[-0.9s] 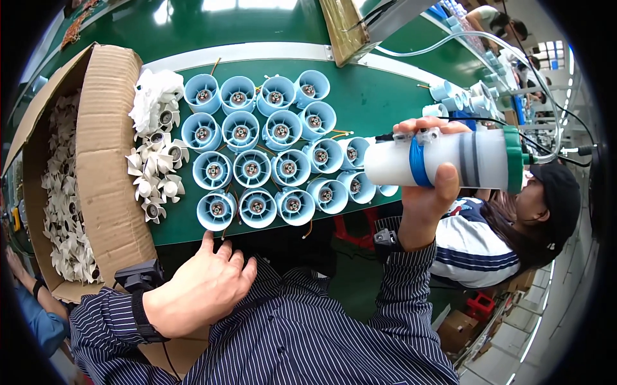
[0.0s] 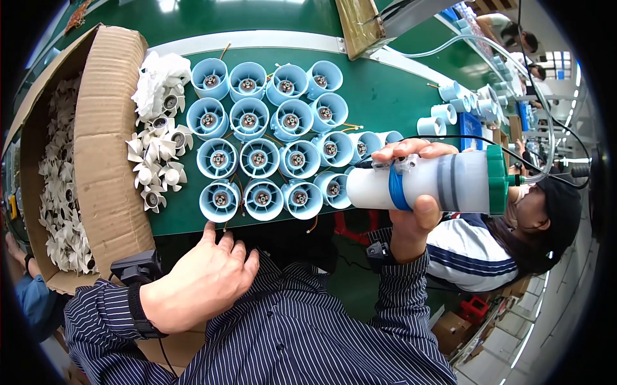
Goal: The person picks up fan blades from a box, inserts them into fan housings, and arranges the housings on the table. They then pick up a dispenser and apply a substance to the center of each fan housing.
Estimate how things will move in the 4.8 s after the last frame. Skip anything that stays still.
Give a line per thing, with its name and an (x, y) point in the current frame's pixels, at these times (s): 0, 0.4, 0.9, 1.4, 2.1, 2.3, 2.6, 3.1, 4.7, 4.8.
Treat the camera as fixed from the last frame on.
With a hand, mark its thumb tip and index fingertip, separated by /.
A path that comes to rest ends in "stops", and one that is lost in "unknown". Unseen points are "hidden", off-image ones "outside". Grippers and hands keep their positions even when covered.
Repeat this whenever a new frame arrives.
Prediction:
white glue dispenser with green cap: (428, 183) (440, 148) (420, 136) (430, 142) (422, 139) (423, 138) (431, 143) (391, 144) (386, 189) (386, 189)
right hand: (421, 208)/(421, 149) (412, 166)/(437, 106) (394, 140)/(418, 100) (412, 146)/(429, 101) (403, 141)/(419, 100) (405, 141)/(420, 101) (415, 148)/(434, 103) (364, 160)/(384, 98) (363, 224)/(387, 152) (363, 223)/(387, 152)

